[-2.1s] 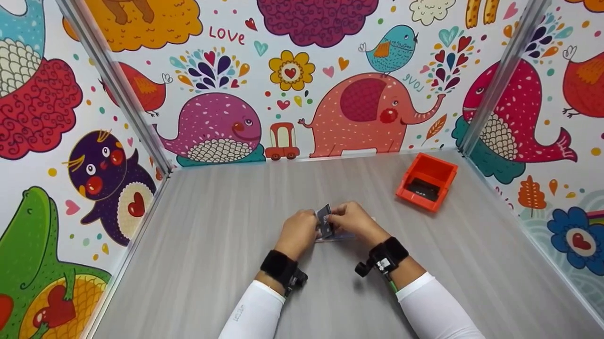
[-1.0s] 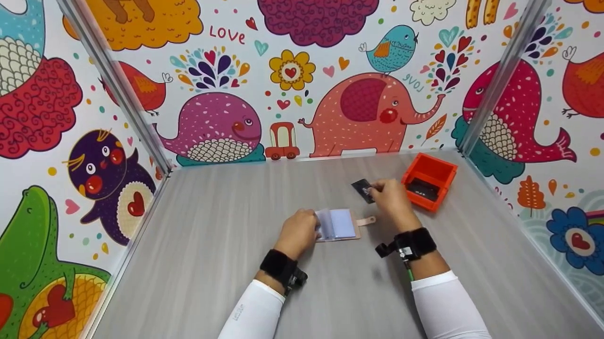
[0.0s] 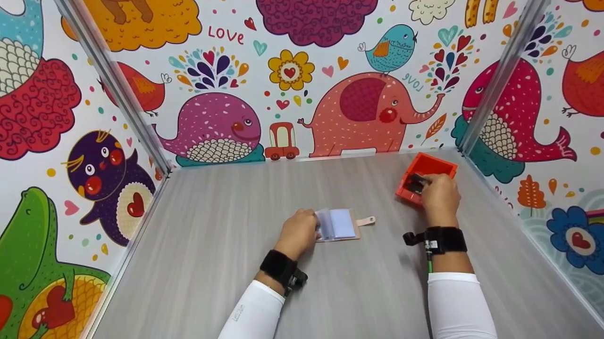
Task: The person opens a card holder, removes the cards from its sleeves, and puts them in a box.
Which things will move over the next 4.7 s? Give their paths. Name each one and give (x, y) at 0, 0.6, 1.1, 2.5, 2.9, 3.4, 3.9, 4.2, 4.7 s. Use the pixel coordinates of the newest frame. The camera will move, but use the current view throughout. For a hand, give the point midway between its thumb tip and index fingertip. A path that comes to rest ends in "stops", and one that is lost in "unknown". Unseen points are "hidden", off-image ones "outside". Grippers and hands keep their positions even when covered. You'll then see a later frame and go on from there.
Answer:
right hand: (425, 185) (419, 195) (416, 202) (344, 226) (343, 229) (345, 230) (345, 229) (337, 224) (328, 235)

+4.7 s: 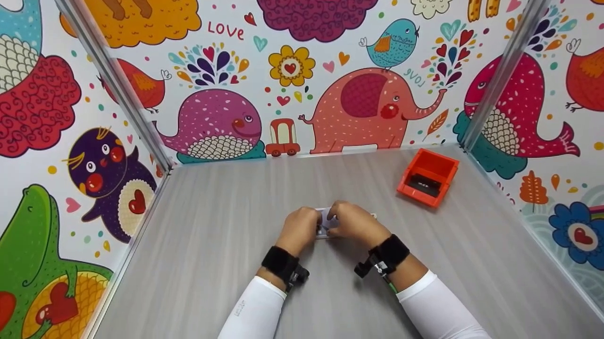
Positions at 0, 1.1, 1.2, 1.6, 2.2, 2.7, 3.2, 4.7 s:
right hand: (329, 232) (347, 212) (349, 213) (350, 216) (338, 222) (339, 223) (335, 215) (328, 215)

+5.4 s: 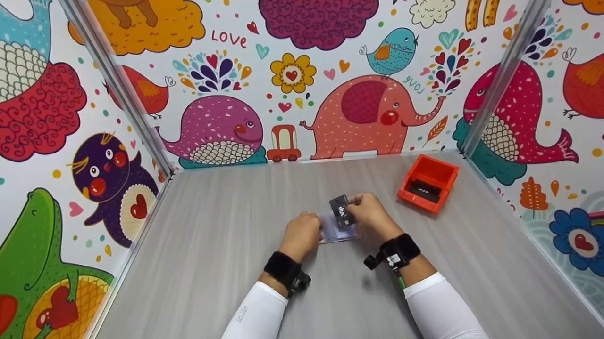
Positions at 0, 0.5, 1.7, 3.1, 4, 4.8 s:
black VIP card: (342, 211) (372, 191) (417, 186) hidden (425, 191) (425, 191)
right hand: (347, 211) (378, 192) (423, 188) (401, 193) (339, 228) (343, 229)

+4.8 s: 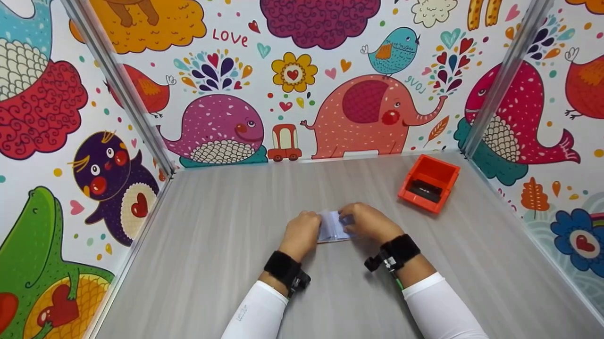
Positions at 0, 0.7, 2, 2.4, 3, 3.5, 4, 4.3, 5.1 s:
right hand: (344, 229) (338, 222) (343, 218) (350, 220) (347, 222) (341, 226) (342, 226) (341, 226) (333, 219)

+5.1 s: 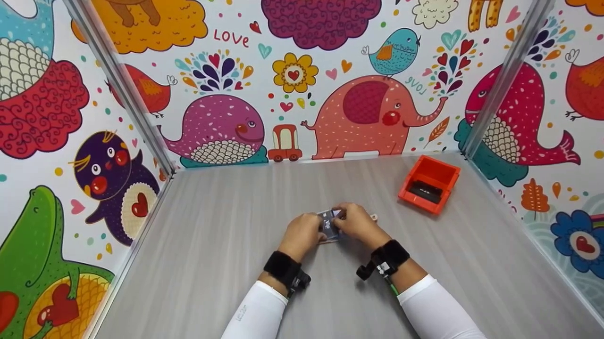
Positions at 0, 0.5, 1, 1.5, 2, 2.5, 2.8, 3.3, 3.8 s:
black VIP card: (327, 224) (328, 223) (328, 222) (337, 214) (363, 192) (404, 177) (424, 178) (420, 186) (416, 189)
right hand: (334, 220) (335, 219) (332, 222) (343, 217) (370, 194) (411, 181) (430, 182) (427, 192) (420, 200)

